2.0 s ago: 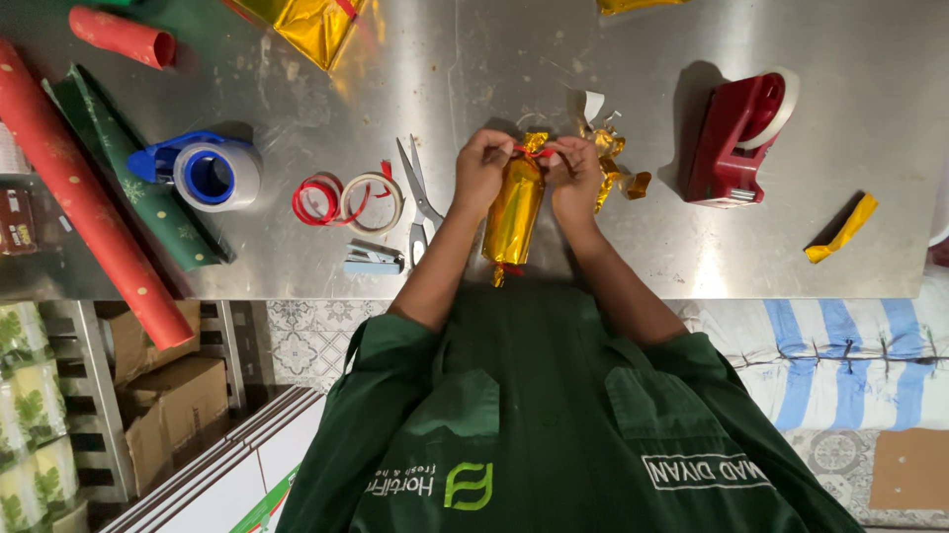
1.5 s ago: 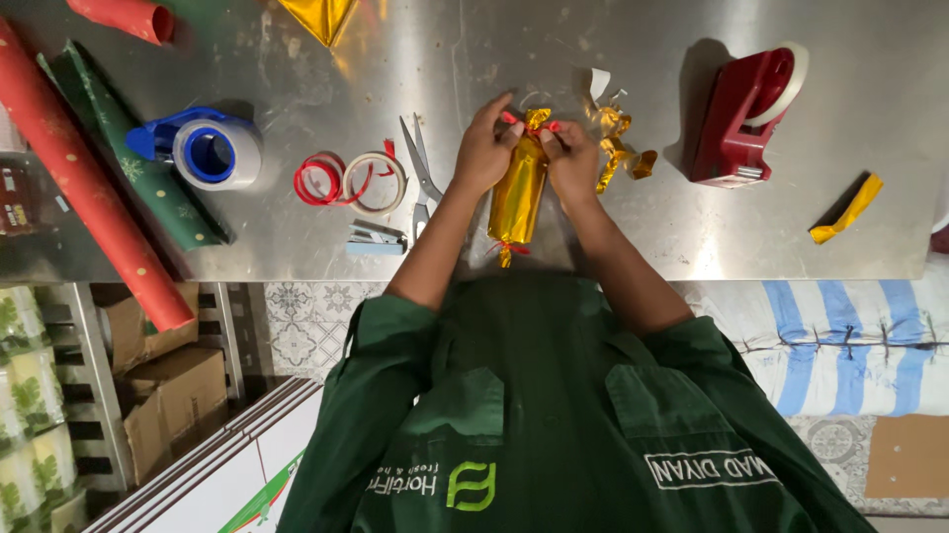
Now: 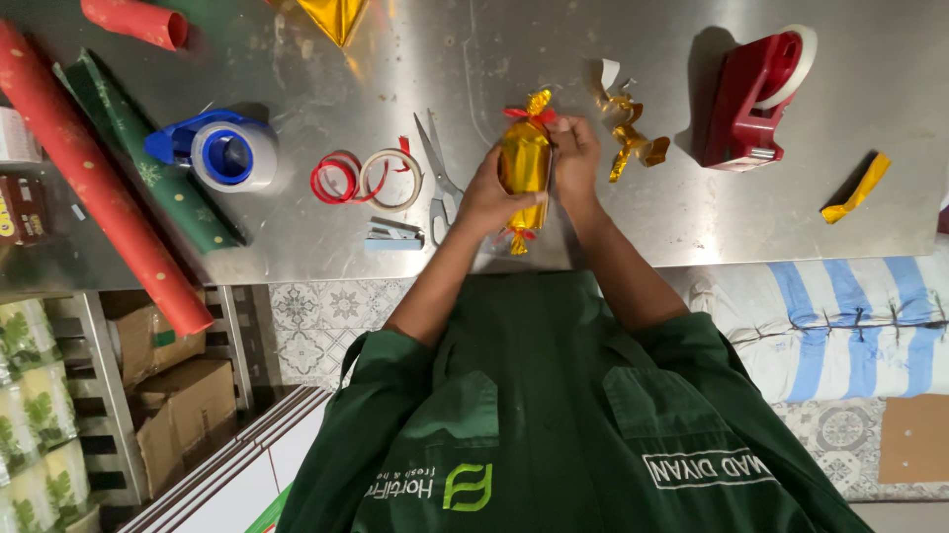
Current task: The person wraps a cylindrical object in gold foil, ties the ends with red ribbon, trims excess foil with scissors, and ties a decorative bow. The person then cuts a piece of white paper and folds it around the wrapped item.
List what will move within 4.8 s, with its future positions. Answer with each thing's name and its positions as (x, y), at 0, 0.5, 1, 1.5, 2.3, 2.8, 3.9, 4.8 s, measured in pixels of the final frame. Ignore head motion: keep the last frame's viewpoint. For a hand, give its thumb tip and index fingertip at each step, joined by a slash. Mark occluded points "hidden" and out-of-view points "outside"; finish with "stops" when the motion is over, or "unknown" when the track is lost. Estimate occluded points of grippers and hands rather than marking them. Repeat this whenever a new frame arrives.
gold foil-wrapped cylinder with red ribbons: (525, 170) (498, 147) (494, 134) (499, 132) (505, 131) (516, 132) (529, 111) (514, 129)
long gold foil sheet with white backing: outside outside outside outside outside outside outside (541, 49)
left hand: (544, 196)/(513, 137) (501, 155)/(479, 117) (498, 174)/(477, 114) (507, 172)/(482, 111) (504, 153)/(483, 132) (523, 164)/(497, 127) (507, 169)/(487, 94) (496, 151)/(447, 85)
right hand: (562, 118)/(552, 119) (517, 146)/(523, 125) (517, 144)/(530, 120) (518, 145)/(532, 123) (515, 156)/(525, 132) (545, 169)/(535, 149) (609, 3)/outside (608, 134)/(610, 127)

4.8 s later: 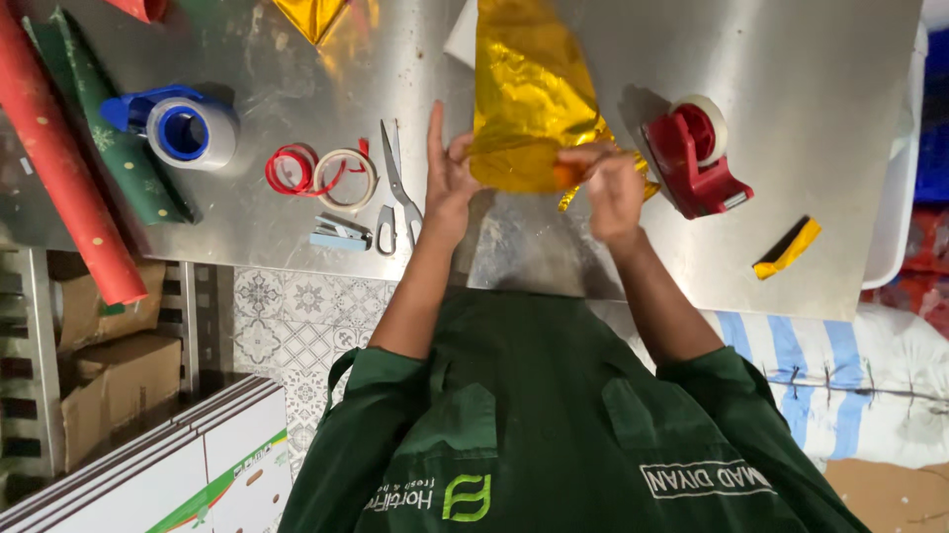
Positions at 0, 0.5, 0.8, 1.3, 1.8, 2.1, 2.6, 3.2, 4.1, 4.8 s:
gold foil-wrapped cylinder with red ribbons: (503, 164) (492, 176) (492, 176) (492, 176) (492, 176) (492, 176) (492, 176) (531, 128) (560, 144) (560, 144)
long gold foil sheet with white backing: (531, 101) (534, 235) (528, 257) (525, 265) (524, 236) (505, 226) (345, 164) (359, 151) (298, 129) (437, 188)
gray-handled scissors: (397, 192) (397, 192) (397, 192) (397, 192) (397, 192) (397, 192) (397, 192) (397, 192) (355, 189) (471, 254)
left hand: (484, 181)/(442, 111) (493, 261)/(505, 241) (461, 283)/(459, 255) (429, 289)/(426, 274) (388, 235)/(385, 238) (371, 229)/(370, 229) (202, 233)/(214, 233) (251, 183)/(269, 178) (192, 186)/(219, 150) (341, 176)/(332, 149)
right hand: (593, 178)/(596, 171) (589, 265)/(584, 250) (593, 245)/(585, 233) (651, 232)/(645, 222) (671, 221)/(680, 201) (641, 199)/(646, 195) (498, 208)/(500, 174) (538, 143)/(558, 95) (387, 219)/(389, 197) (518, 267)/(524, 236)

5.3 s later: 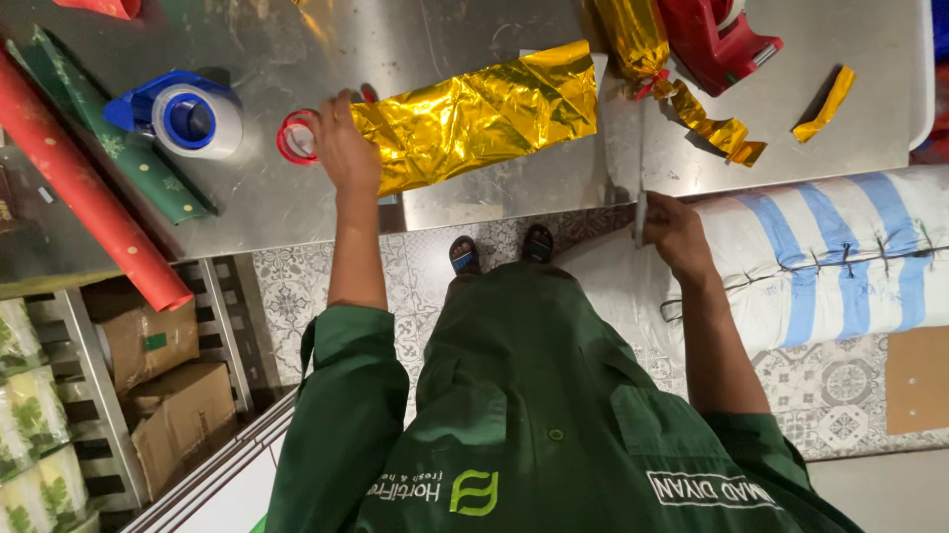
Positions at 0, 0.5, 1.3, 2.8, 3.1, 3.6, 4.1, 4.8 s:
long gold foil sheet with white backing: (474, 118) (466, 118) (439, 47) (451, 172) (424, 177) (464, 188) (462, 184) (455, 188)
gray-handled scissors: (642, 185) (605, 200) (627, 191) (632, 202) (613, 218) (589, 187) (580, 182) (549, 161)
left hand: (358, 133)/(340, 87) (533, 152)/(535, 150) (536, 67)/(542, 59) (566, 120)/(557, 86) (546, 110)/(551, 85) (521, 113)/(509, 101) (506, 115)/(502, 103) (507, 125)/(504, 116)
right hand: (640, 228)/(639, 197) (608, 229)/(592, 218) (632, 216)/(597, 211) (643, 235)/(604, 230) (605, 268)/(613, 220) (601, 248)/(589, 200) (588, 217)/(574, 206) (552, 198)/(547, 177)

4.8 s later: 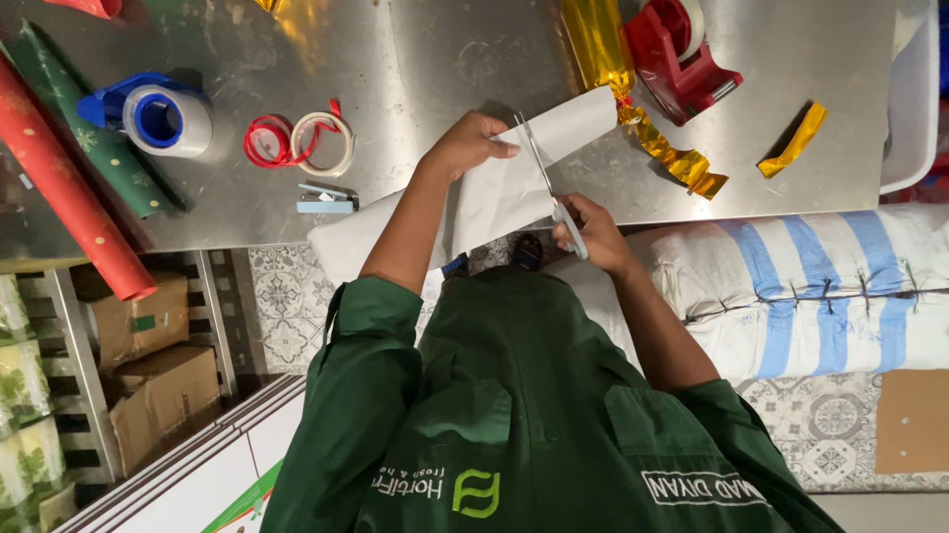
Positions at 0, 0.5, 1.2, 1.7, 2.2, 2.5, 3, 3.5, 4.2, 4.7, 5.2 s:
long gold foil sheet with white backing: (460, 207) (454, 205) (479, 160) (485, 161) (482, 168) (492, 141) (483, 122) (456, 147) (455, 125) (454, 62) (528, 66)
gray-handled scissors: (550, 192) (541, 183) (562, 173) (573, 167) (568, 146) stops
small white-backed gold foil piece: hidden hidden (613, 128) (613, 128) (613, 128) (613, 128) (613, 128) (613, 128) (635, 113) (629, 102) (541, 126)
left hand: (515, 151)/(513, 141) (519, 150)/(515, 139) (499, 87)/(499, 89) (496, 49)/(496, 50) (502, 59)/(479, 82) (499, 122)/(491, 104) (465, 132)/(466, 136) (468, 128)/(457, 98) (418, 92)/(412, 105) (530, 149)/(529, 115) (538, 150)/(538, 121)
right hand: (553, 226)/(551, 205) (548, 217)/(547, 198) (558, 206)/(583, 176) (580, 129)/(584, 113) (576, 83)/(585, 83) (598, 40)/(613, 46) (591, 52)/(592, 52) (524, 204)/(525, 201) (667, 120)/(718, 90) (686, 115)/(717, 105) (592, 149)/(641, 103)

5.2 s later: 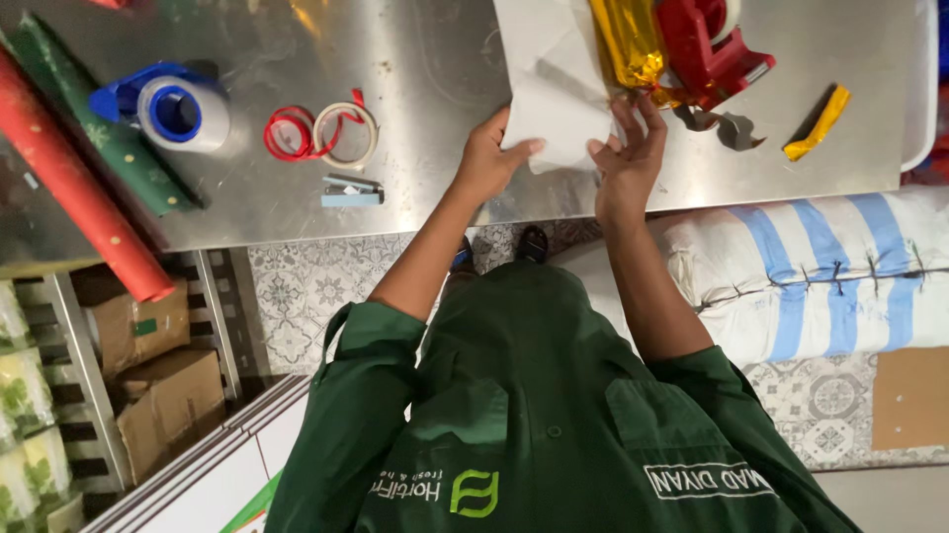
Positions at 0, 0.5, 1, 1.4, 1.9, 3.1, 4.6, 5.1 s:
small white-backed gold foil piece: (560, 121) (495, 168) (489, 150) stops
left hand: (538, 146)/(538, 116) (493, 137)/(491, 150) (492, 150)/(479, 126) (478, 153)/(461, 153) (471, 178)/(480, 138) (476, 184)/(467, 184) (484, 191)/(472, 185) (483, 195)/(486, 189)
right hand: (592, 145)/(641, 98) (543, 163)/(546, 160) (535, 134)/(541, 135) (531, 156)/(543, 152) (536, 164)/(553, 131) (534, 178)/(542, 177) (533, 176)/(544, 175) (532, 185)/(545, 180)

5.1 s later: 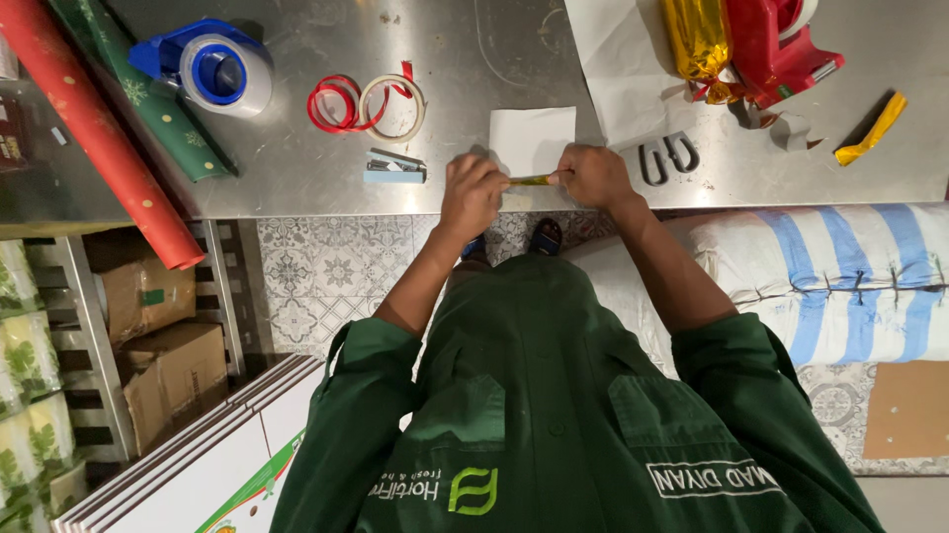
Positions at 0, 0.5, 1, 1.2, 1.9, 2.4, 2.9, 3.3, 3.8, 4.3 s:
small white-backed gold foil piece: (531, 147) (531, 147) (532, 148) (530, 149) (522, 149) (515, 147) (529, 143) (541, 134) stops
left hand: (499, 186)/(503, 180) (501, 189)/(502, 189) (497, 192)/(496, 189) (496, 192)/(490, 184) (507, 204)/(515, 187) (492, 210)/(499, 184) (505, 222)/(511, 186) (508, 218)/(524, 175) (496, 202)/(516, 163) (502, 171)/(505, 153)
right hand: (551, 177)/(564, 174) (557, 183)/(567, 182) (556, 183)/(570, 182) (552, 185)/(568, 180) (560, 196)/(544, 184) (546, 199)/(535, 182) (529, 210)/(522, 179) (537, 215)/(536, 173) (545, 206)/(548, 165) (538, 208)/(547, 170)

